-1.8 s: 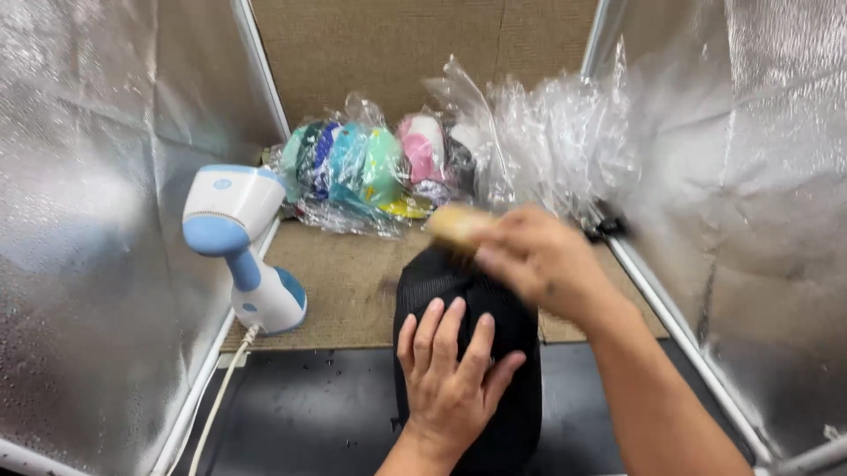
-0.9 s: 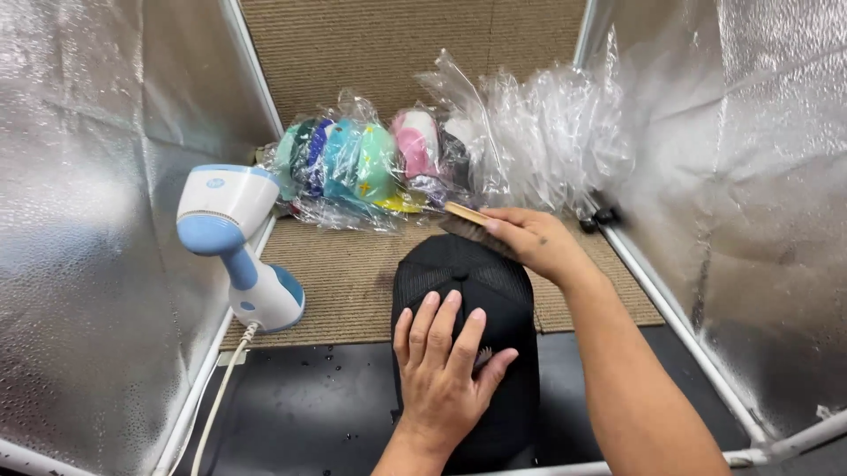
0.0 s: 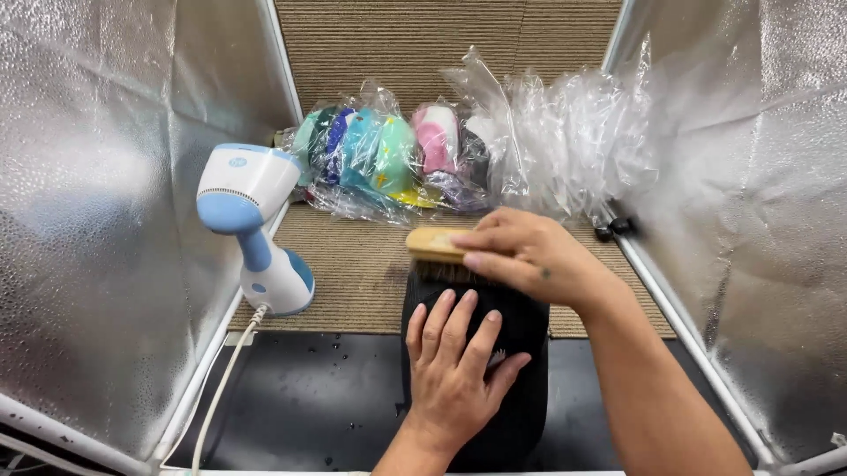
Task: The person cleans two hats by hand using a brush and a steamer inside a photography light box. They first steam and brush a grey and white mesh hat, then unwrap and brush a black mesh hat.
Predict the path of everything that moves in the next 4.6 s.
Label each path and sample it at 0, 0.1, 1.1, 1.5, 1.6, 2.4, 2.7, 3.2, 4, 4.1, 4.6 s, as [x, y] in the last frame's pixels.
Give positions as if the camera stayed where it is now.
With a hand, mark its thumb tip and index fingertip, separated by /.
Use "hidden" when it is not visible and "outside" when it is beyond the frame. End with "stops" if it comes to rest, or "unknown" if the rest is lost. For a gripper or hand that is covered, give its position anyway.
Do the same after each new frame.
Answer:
black mesh baseball cap: [476, 341] [477, 331] [462, 319] [451, 318] [453, 314] [455, 321] [450, 316] [451, 314] [447, 318] [453, 320] [455, 321]
wooden bristle brush: [453, 253] [484, 220] [546, 314] [493, 271] [532, 242] [544, 322] [483, 287] [523, 318] [485, 248] [515, 233] [528, 248]
left hand: [527, 353]/[497, 315] [528, 355]/[499, 315] [440, 289]/[423, 257] [453, 239]/[444, 230] [453, 242]/[445, 232] [456, 246]/[448, 235] [446, 248]/[445, 234] stops
right hand: [478, 250]/[462, 232] [490, 226]/[480, 221] [554, 310]/[553, 290] [500, 305]/[501, 266] [528, 272]/[530, 246] [532, 347]/[562, 299] [495, 325]/[498, 284] [521, 346]/[560, 299] [504, 279]/[505, 246] [520, 243]/[523, 225] [523, 233]/[523, 235]

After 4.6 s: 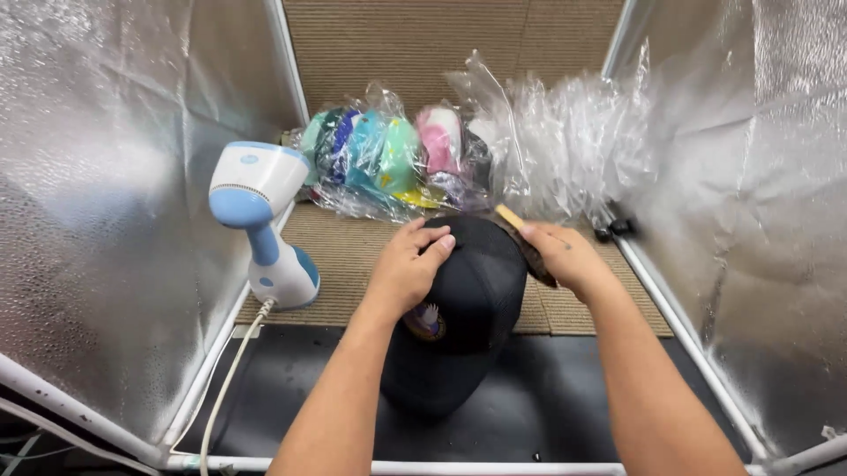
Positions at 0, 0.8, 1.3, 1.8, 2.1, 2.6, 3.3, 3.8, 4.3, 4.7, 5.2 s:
black mesh baseball cap: [455, 311] [448, 303] [449, 307] [450, 304] [451, 300] [453, 294] [450, 293] [454, 295] [452, 292] [452, 294] [450, 299]
wooden bristle brush: [525, 242] [525, 281] [501, 252] [526, 248] [549, 314] [527, 220] [479, 218] [494, 216] [508, 223] [484, 209] [464, 224]
left hand: [448, 236]/[446, 225] [446, 237]/[446, 227] [447, 238]/[447, 226] [449, 260]/[407, 238] [433, 236]/[431, 217] [438, 227]/[437, 218] [428, 227]/[422, 221] [425, 228]/[425, 221] stops
right hand: [520, 226]/[521, 229] [526, 304]/[550, 268] [514, 276]/[525, 240] [542, 235]/[540, 234] [567, 302]/[566, 283] [522, 225]/[524, 205] [488, 221]/[483, 205] [491, 215]/[489, 221] [517, 220]/[510, 214] [489, 210]/[487, 210] [477, 217]/[468, 207]

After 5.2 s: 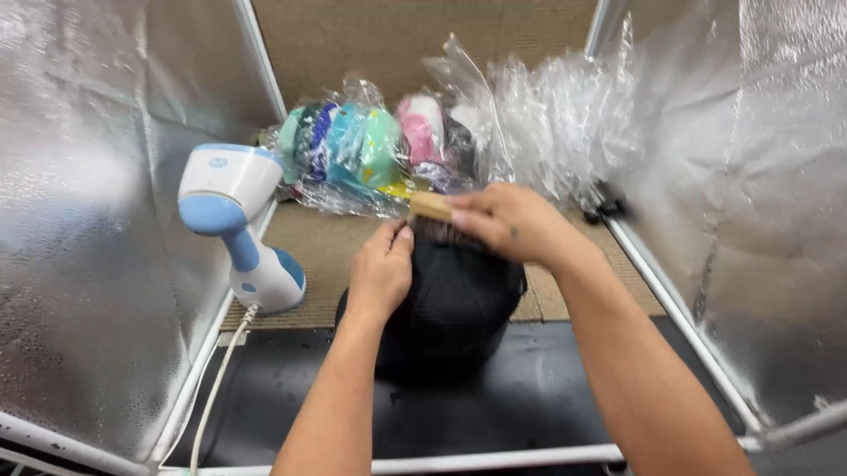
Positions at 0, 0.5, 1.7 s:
wooden bristle brush: [446, 219] [460, 225] [531, 254]
right hand: [459, 212]/[450, 201] [461, 210]/[461, 204] [538, 266]/[536, 241]

